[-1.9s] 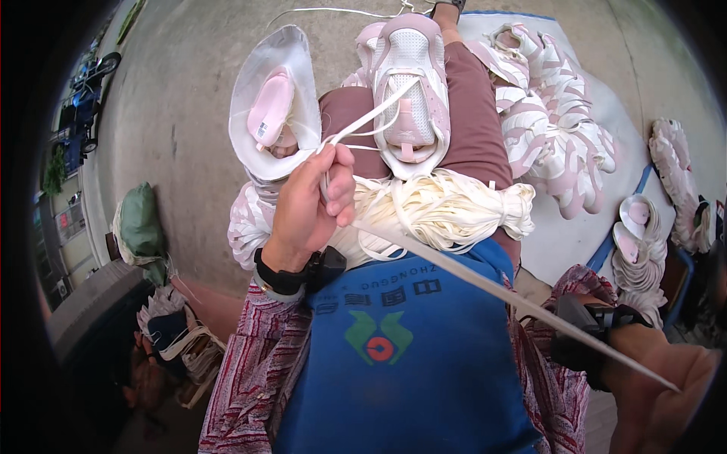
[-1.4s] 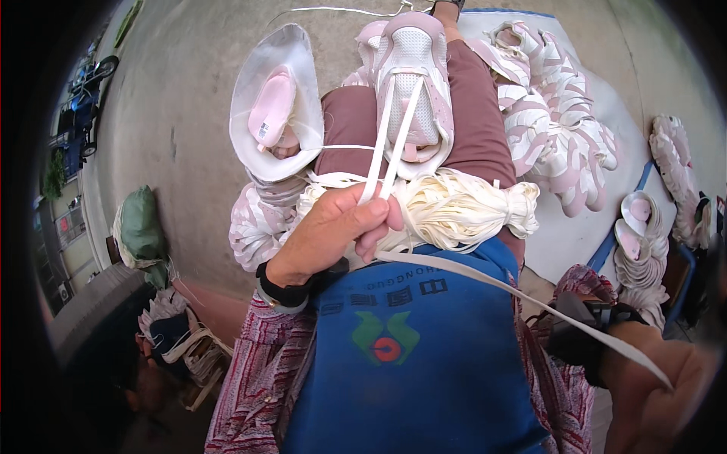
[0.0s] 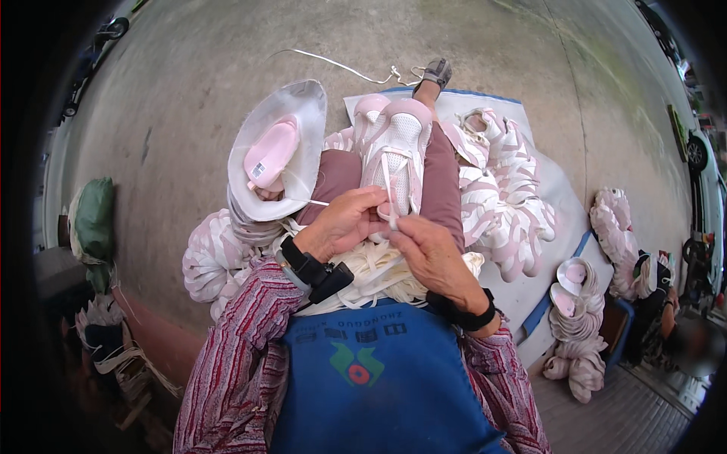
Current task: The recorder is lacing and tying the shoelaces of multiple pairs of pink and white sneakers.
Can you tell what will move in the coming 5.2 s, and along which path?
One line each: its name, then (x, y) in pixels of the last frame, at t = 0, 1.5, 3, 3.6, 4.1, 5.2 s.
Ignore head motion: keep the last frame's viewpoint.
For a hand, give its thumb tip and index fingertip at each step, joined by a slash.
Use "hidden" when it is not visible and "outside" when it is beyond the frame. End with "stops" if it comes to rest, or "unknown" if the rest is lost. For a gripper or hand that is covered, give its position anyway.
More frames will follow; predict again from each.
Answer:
white flat shoelace: (390, 187) (374, 166) (391, 159) (390, 158) (393, 154) (396, 153)
left hand: (381, 190)/(388, 202) (149, 198)/(155, 174) (365, 151)/(361, 150) (361, 165)/(361, 162) (365, 155)/(365, 155) (373, 157)/(370, 145)
right hand: (396, 231)/(398, 234) (440, 234)/(436, 227) (426, 175)/(427, 176) (427, 169)/(430, 172) (420, 165)/(426, 170) (413, 180)/(423, 176)

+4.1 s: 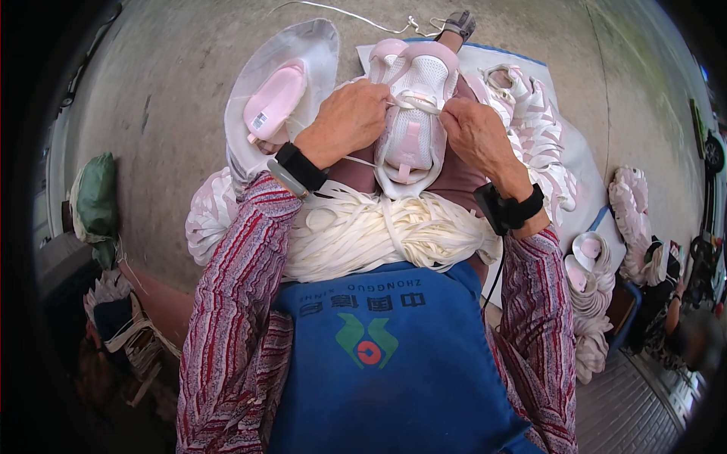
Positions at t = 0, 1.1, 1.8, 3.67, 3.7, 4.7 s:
white flat shoelace: (415, 102) (418, 101) (416, 99) (404, 102) (408, 103) (423, 116)
left hand: (383, 102)/(382, 102) (392, 104)/(388, 91) (388, 121)/(388, 104) (408, 121)/(416, 152) (414, 121)/(423, 149) (405, 131)/(402, 129)
right hand: (445, 115)/(451, 122) (436, 132)/(447, 128) (442, 136)/(441, 120) (388, 306)/(394, 302) (386, 313)/(388, 308) (448, 224)/(433, 236)

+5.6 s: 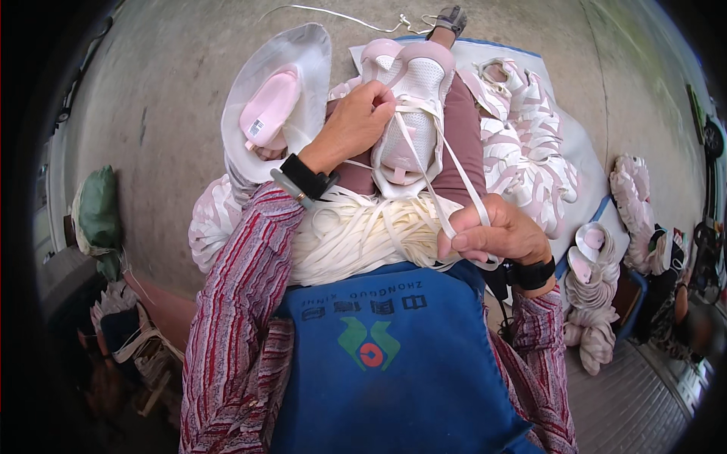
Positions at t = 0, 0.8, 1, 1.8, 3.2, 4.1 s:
white flat shoelace: (416, 116) (409, 119) (412, 107) (411, 115) (414, 134) (404, 136)
left hand: (387, 107)/(386, 110) (410, 130)/(409, 136) (406, 132)/(400, 111) (396, 142)/(401, 133) (421, 250)/(411, 256) (402, 149)/(418, 162)
right hand: (457, 244)/(443, 255) (427, 189)/(433, 176) (432, 122)/(440, 114) (429, 136)/(436, 125) (401, 182)/(418, 154) (401, 203)/(387, 209)

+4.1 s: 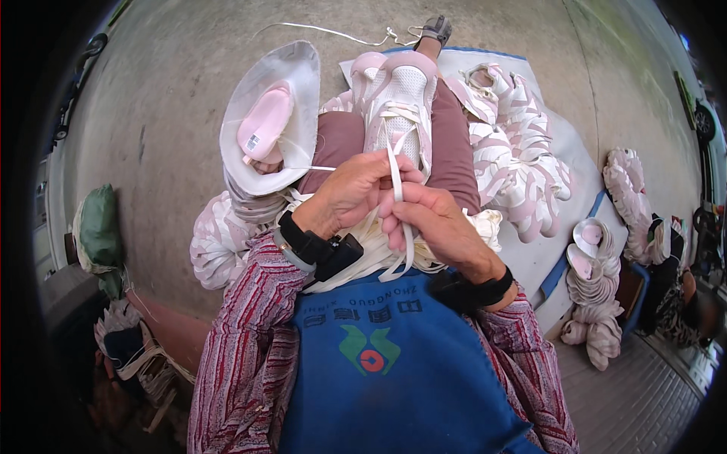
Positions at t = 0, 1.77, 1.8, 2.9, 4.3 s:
white flat shoelace: (395, 142) (402, 120) stops
left hand: (394, 155)/(410, 167) (379, 128)/(374, 119) (377, 128)/(372, 123) (357, 133)/(356, 130) (374, 124)/(369, 123)
right hand: (396, 206)/(383, 213) (437, 159)/(435, 155) (440, 160)/(438, 156) (478, 169)/(476, 161) (441, 137)/(442, 137)

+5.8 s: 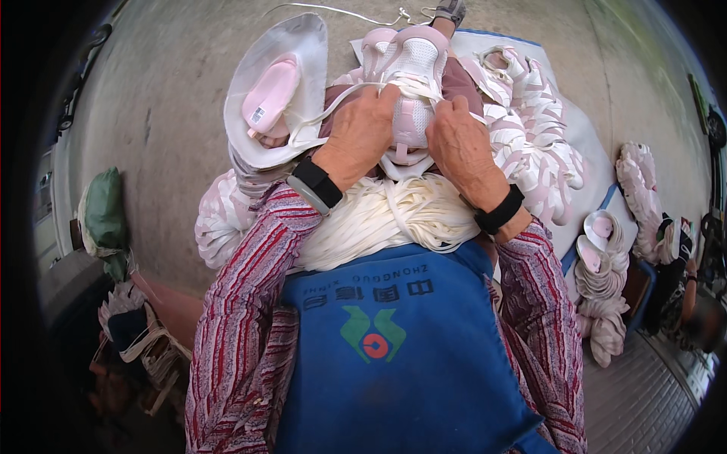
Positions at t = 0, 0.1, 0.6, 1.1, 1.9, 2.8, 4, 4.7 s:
left hand: (384, 110)/(391, 95) (385, 108)/(394, 96) (404, 114)/(410, 107) (392, 150)/(393, 140) (388, 186)/(383, 188) (394, 119)/(393, 111) (393, 116)/(396, 102) (397, 112)/(395, 103)
right hand: (430, 125)/(444, 117) (435, 122)/(443, 114) (437, 121)/(437, 106) (419, 133)/(423, 131) (408, 194)/(405, 191) (430, 118)/(429, 115) (422, 114)/(425, 114) (421, 111)/(418, 102)

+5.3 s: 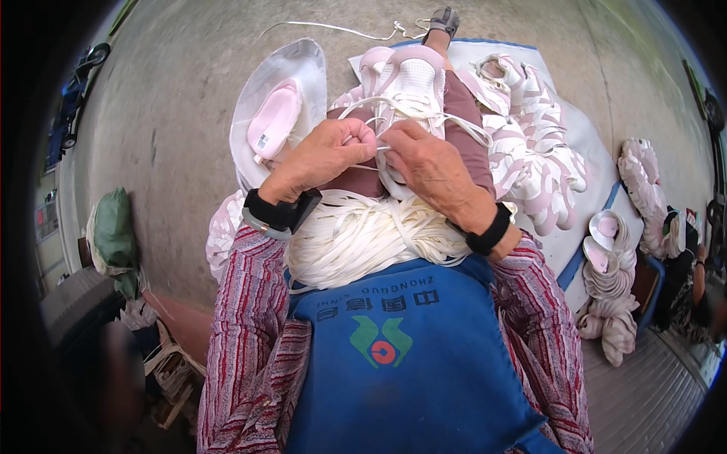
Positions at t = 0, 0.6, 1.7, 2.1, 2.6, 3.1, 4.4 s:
left hand: (373, 150)/(367, 155) (368, 137)/(373, 130) (392, 133)/(388, 130) (391, 133)/(387, 128) (394, 131)/(391, 128) (398, 130)/(396, 126) (401, 130)/(396, 123)
right hand: (395, 154)/(393, 143) (342, 190)/(352, 191) (337, 253)/(335, 238) (341, 253)/(341, 241) (428, 141)/(429, 139) (422, 132)/(428, 133) (426, 132)/(430, 133)

